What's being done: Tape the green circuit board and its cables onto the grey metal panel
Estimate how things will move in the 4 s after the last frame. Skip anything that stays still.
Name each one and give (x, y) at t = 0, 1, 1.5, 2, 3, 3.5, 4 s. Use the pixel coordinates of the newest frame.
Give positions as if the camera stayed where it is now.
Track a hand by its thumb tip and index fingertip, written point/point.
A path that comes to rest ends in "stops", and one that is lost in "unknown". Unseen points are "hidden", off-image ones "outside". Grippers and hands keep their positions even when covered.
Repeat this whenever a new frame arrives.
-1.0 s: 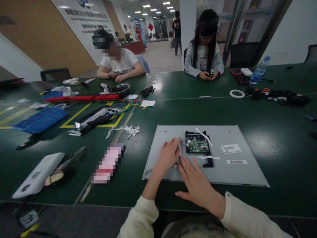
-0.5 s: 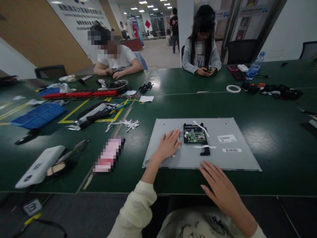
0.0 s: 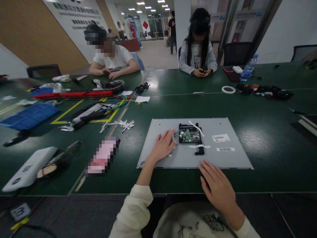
grey metal panel: (194, 142) (194, 142) (194, 142) (194, 142) (194, 142) (194, 144) (216, 130)
green circuit board with black bracket and cables: (190, 135) (190, 135) (190, 135) (190, 135) (190, 135) (190, 137) (209, 122)
white tape strip: (173, 140) (174, 139) (174, 139) (174, 139) (174, 139) (173, 140) (194, 120)
white tape strip: (197, 128) (197, 128) (197, 128) (197, 128) (197, 128) (197, 129) (218, 118)
white tape strip: (200, 146) (200, 146) (200, 146) (200, 146) (200, 146) (197, 147) (213, 132)
right hand: (203, 179)/(199, 167) (205, 179)/(200, 166) (206, 178)/(200, 166) (206, 179)/(200, 167) (204, 175)/(197, 162) (205, 169)/(198, 150) (210, 147)/(212, 133)

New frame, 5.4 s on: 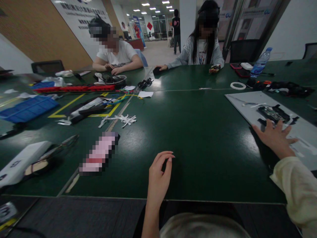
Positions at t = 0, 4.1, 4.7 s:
green circuit board with black bracket and cables: (270, 114) (234, 104) (199, 138)
white tape strip: (252, 104) (212, 98) (179, 144)
white tape strip: (282, 110) (242, 96) (206, 124)
white tape strip: hidden (245, 121) (214, 150)
left hand: (170, 159)/(175, 158) (174, 160)/(179, 159) (167, 159)/(170, 153)
right hand: (256, 125)/(268, 121) (246, 108)/(243, 110) (208, 137)/(205, 132)

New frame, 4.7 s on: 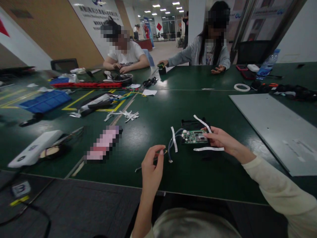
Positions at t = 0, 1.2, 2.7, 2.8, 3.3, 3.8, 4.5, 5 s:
green circuit board with black bracket and cables: (195, 136) (193, 142) (194, 145) (196, 144) (194, 143) (194, 144) (195, 145) (197, 145)
white tape strip: (174, 139) (173, 145) (178, 136) (182, 129) (178, 130) (180, 131) (185, 136) (187, 144)
white tape strip: (203, 123) (200, 132) (200, 132) (200, 132) (195, 129) (195, 128) (194, 120) (185, 130)
white tape strip: (209, 149) (206, 156) stops
left hand: (162, 153)/(165, 148) (169, 141)/(168, 137) (195, 142)/(202, 131) (196, 132)/(198, 123) (188, 124)/(190, 120) (189, 123)/(191, 122) (194, 126)/(198, 124) (201, 137)/(210, 127)
right hand: (203, 135)/(201, 130) (202, 141)/(204, 129) (211, 136)/(210, 141) (213, 131)/(211, 133) (202, 133)/(202, 134) (201, 131)/(202, 132) (200, 124)/(201, 126) (191, 133)/(195, 137)

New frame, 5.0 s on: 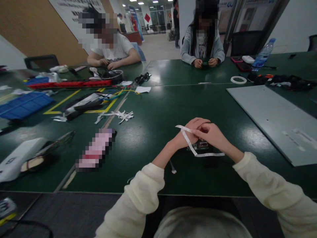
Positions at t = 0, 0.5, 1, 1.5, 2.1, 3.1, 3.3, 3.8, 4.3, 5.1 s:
grey metal panel: (276, 121) (276, 121) (279, 120) (281, 120) (271, 124) (232, 138) (220, 140) (203, 142) stops
green circuit board with black bracket and cables: (200, 144) (200, 144) (201, 143) (201, 142) (201, 137) (203, 127) (206, 129) (201, 133) stops
white tape strip: (189, 143) (185, 144) (186, 144) (185, 144) (183, 141) (178, 135) (182, 131) (189, 134) (182, 133) (184, 132)
white tape strip: (185, 128) (192, 138) (192, 137) (192, 136) (189, 133) (184, 123) (190, 121) (195, 127) (187, 126) (190, 127)
white tape strip: (210, 155) (210, 155) (210, 154) (211, 154) (212, 148) (219, 142) (217, 143) (212, 145) stops
left hand: (203, 135)/(213, 123) (203, 155)/(208, 123) (203, 153)/(208, 123) (204, 152)/(209, 123) (204, 148)/(207, 118) (204, 139)/(211, 105) (206, 140)/(216, 108) (203, 142)/(213, 119) (199, 144)/(205, 116) (200, 142)/(207, 120)
right hand: (193, 131)/(196, 135) (215, 119)/(214, 120) (247, 112)/(254, 112) (243, 115)/(244, 109) (235, 121)/(233, 113) (214, 163)/(204, 153) (213, 178)/(198, 166) (214, 202)/(194, 179) stops

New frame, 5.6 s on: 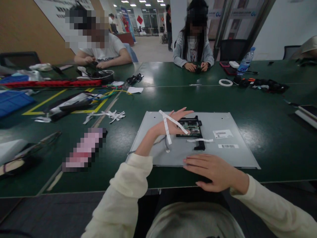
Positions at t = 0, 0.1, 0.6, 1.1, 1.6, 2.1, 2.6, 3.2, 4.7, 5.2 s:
white tape strip: (167, 130) (164, 135) (192, 177) (198, 183) (197, 184) (198, 184) (200, 182) (200, 180) (181, 131) (181, 131)
white tape strip: (174, 122) (171, 124) (189, 161) (193, 167) (192, 168) (193, 170) (194, 166) (194, 165) (196, 121) (199, 123)
left hand: (190, 134)/(193, 112) (190, 131)/(192, 117) (199, 152)/(201, 140) (202, 155)/(205, 148) (202, 157)/(205, 149) (202, 155)/(202, 144) (204, 155)/(201, 144) (204, 155)/(201, 144) (188, 120)/(192, 117) (192, 121)/(195, 120)
right hand: (199, 185)/(184, 170) (201, 172)/(189, 158) (209, 145)/(204, 135) (209, 148)/(203, 140) (211, 147)/(205, 140) (213, 148)/(206, 142) (209, 159)/(203, 144) (215, 157)/(211, 145) (203, 124)/(203, 123) (203, 126)/(202, 125)

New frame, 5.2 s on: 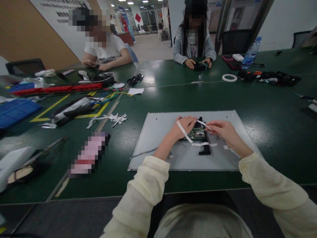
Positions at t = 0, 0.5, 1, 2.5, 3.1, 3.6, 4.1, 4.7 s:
white tape strip: (184, 132) (184, 131) (185, 132) (193, 119) (173, 133) (174, 126) (174, 131) (174, 128)
left hand: (195, 121)/(199, 120) (195, 122)/(199, 119) (195, 122)/(198, 120) (176, 120)/(177, 115) (168, 137)/(171, 131) (165, 131)/(169, 127) (172, 135)/(178, 129) (167, 130)/(172, 123)
right hand: (208, 126)/(206, 126) (207, 128)/(206, 126) (208, 129)/(208, 127) (205, 131)/(200, 127) (180, 142)/(179, 141) (181, 136)/(180, 136) (177, 142)/(178, 142) (179, 137)/(179, 138)

